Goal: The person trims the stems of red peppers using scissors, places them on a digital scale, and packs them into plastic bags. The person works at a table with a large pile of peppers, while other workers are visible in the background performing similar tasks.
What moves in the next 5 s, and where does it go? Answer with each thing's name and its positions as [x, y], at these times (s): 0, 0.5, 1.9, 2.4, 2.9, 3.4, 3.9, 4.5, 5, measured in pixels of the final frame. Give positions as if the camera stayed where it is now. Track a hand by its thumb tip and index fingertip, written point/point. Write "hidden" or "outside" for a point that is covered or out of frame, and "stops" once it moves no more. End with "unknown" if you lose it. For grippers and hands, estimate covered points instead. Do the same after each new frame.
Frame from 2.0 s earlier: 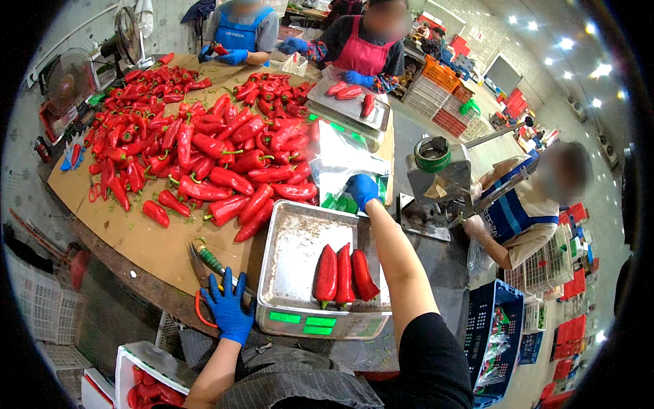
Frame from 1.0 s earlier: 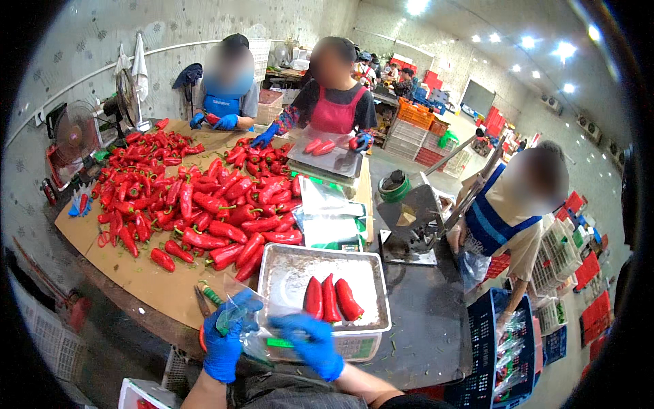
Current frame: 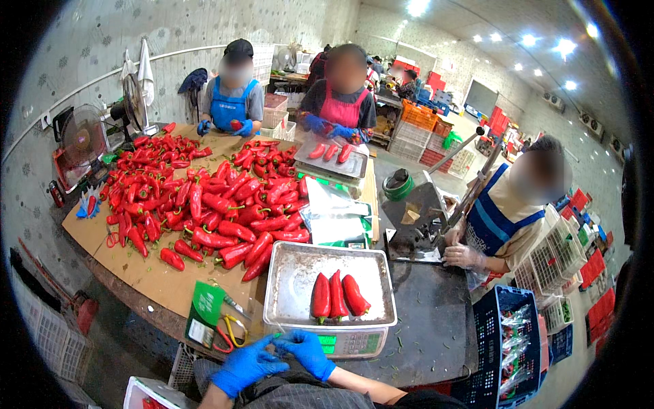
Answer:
clear plastic bag with green label: [223, 322] [228, 326] [213, 304] [225, 298] [234, 290] [242, 296] [234, 294] [238, 289] [230, 291]
slender red pepper: [337, 296] [337, 296] [356, 290] [304, 334] [290, 338] [289, 350] [289, 350] [293, 342] [268, 336]
red pepper: [355, 296] [355, 296] [365, 291] [307, 314] [301, 319] [295, 327] [291, 329] [298, 322] [267, 321]
left hand: [284, 367]/[273, 341] [278, 353]/[267, 329] [209, 318]/[205, 302] [257, 315]/[260, 295] [266, 316]/[270, 296] [278, 327]/[288, 315] [280, 333]/[282, 319] [267, 316]/[272, 309] [253, 311]/[259, 303]
right hand: [279, 340]/[280, 343] [272, 348]/[264, 345] [361, 304]/[364, 291] [315, 357]/[314, 324] [307, 354]/[298, 331] [307, 361]/[294, 339] [310, 359]/[291, 339] [313, 356]/[298, 332] [284, 355]/[276, 326]

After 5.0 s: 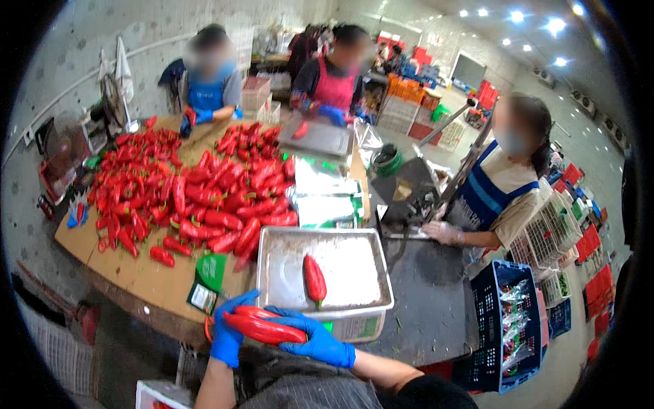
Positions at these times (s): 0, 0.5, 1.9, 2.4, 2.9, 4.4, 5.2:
clear plastic bag with green label: [223, 283] [213, 291] [209, 273] [210, 302] [211, 349] [219, 321] [219, 332]
red pepper: [314, 279] [314, 279] [314, 279] [314, 279] [314, 279] [237, 319] hidden
slender red pepper: [264, 329] [256, 338] [218, 301] [193, 319] hidden hidden hidden
red pepper: [261, 314] [258, 317] [234, 294] [206, 307] hidden hidden hidden
left hand: [247, 302]/[253, 294] [269, 315]/[265, 305] [273, 338]/[274, 334] [287, 364]/[288, 355] [208, 340]/[209, 329] [271, 326]/[269, 316] [193, 318]/[201, 314]
right hand: [281, 348]/[270, 318] [270, 347]/[261, 328] [251, 326]/[243, 304] [216, 311]/[206, 311] [193, 329]/[188, 333] [267, 346]/[254, 339] [198, 328]/[193, 336]

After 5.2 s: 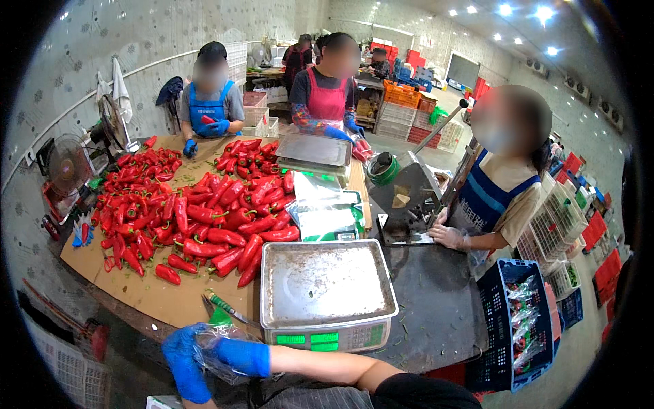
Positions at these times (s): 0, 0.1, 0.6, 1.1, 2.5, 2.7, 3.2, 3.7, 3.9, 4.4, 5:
clear plastic bag with green label: [223, 348] [230, 355] [229, 369] [223, 367] [335, 152] [354, 197] stops
thick red pepper: [227, 261] [227, 261] [227, 261] [227, 261] [227, 261] [227, 261] [227, 261] [230, 258] [228, 259] [227, 306] [236, 341]
left hand: [196, 335]/[203, 331] [191, 337]/[200, 335] [198, 339]/[207, 335] [173, 342]/[177, 334] [219, 337]/[204, 325] [220, 335]/[205, 326] [217, 332]/[203, 322] [235, 268]/[221, 250] [233, 275]/[219, 257] [247, 320]/[222, 291] [243, 335]/[213, 312]
right hand: [202, 345]/[198, 353] [207, 357]/[205, 365] [240, 373]/[235, 369] [276, 362]/[243, 301] [323, 155]/[331, 145] [303, 199]/[306, 186] [276, 340]/[265, 326] [289, 357]/[277, 344] [294, 353]/[283, 341] [271, 345]/[271, 309] [262, 365]/[260, 328]

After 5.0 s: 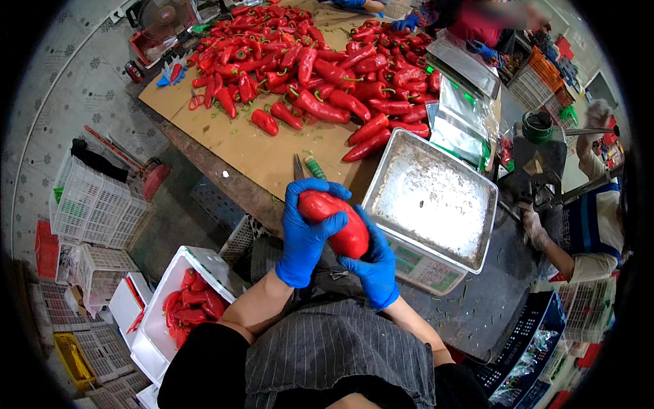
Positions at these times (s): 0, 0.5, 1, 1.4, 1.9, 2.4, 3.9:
thick red pepper: [335, 222] [279, 199] [253, 191] [239, 187] [230, 187] [266, 188] [446, 208]
scissors with orange and yellow handles: [299, 174] [306, 191] [302, 198] [320, 222] [311, 217] [313, 198] [313, 206]
left hand: [348, 218]/[324, 176] [271, 199]/[253, 156] [226, 189]/[236, 175] [215, 188]/[216, 174] [220, 186]/[199, 174] [237, 182]/[249, 168] [330, 119]/[330, 117]
right hand: [341, 259]/[359, 216] [319, 220]/[318, 205] [303, 212]/[313, 195] [311, 248]/[319, 233] [302, 240]/[304, 236] [307, 224]/[318, 192] [467, 240]/[470, 228]

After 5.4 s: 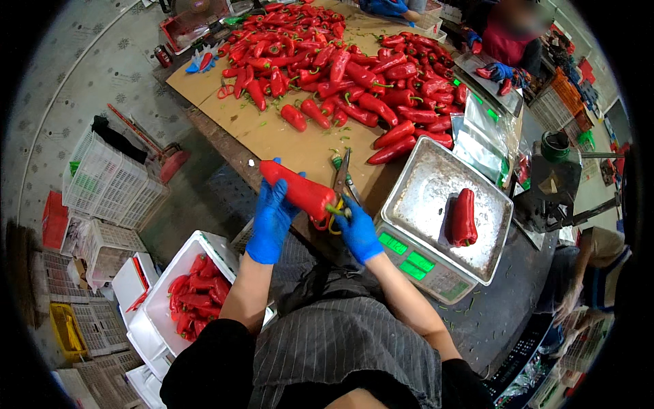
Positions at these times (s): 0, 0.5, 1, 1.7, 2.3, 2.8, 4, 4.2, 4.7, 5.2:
thick red pepper: [463, 217] [463, 217] [463, 217] [463, 217] [463, 217] [463, 217] [463, 217] [464, 216] [474, 223] [484, 238]
long red pepper: [299, 189] [284, 190] [268, 187] [262, 184] [325, 209] [362, 236] [440, 215] [440, 213] [453, 214] [458, 217]
scissors with orange and yellow handles: [335, 201] [332, 197] [332, 193] [327, 212] [334, 198] stops
left hand: [282, 183]/[280, 163] [261, 188]/[276, 183] [245, 188]/[260, 183] [246, 188]/[248, 177] [332, 214]/[304, 182] [326, 184]/[339, 188] [421, 231]/[426, 199] [437, 246]/[447, 208] [447, 215]/[448, 197] [442, 245]/[450, 199]
right hand: [336, 216]/[342, 198] [328, 210]/[342, 179] [335, 221]/[348, 201] [320, 226]/[326, 228] [340, 244]/[347, 204] [376, 273]/[391, 237] [466, 241]/[487, 228] [449, 240]/[484, 223] [454, 242]/[488, 222] [453, 244]/[496, 221]

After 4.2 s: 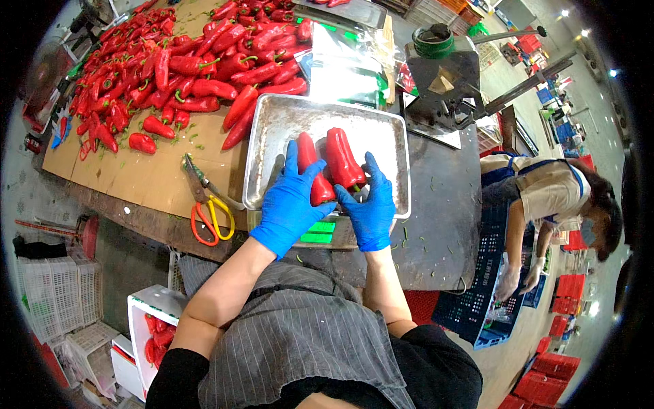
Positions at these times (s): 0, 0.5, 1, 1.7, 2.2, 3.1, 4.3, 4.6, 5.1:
thick red pepper: [343, 160] [355, 165] [361, 188] [356, 179] [348, 171] stops
clear plastic bag with green label: hidden hidden hidden hidden hidden [342, 69] [230, 171] [181, 206] [189, 219]
left hand: [328, 204]/[320, 160] [314, 173]/[312, 150] [318, 213]/[305, 158] [320, 210]/[315, 158] [303, 203]/[336, 179] [236, 208]/[227, 184] [262, 199]/[239, 163] [154, 195]/[158, 166] [133, 209]/[110, 207]
right hand: [339, 191]/[372, 156] [342, 194]/[374, 156] [328, 210]/[375, 158] [336, 213]/[373, 163] [346, 213]/[361, 176] [338, 94]/[345, 89] [266, 166]/[274, 158] [283, 200]/[310, 152] [251, 227]/[241, 225]

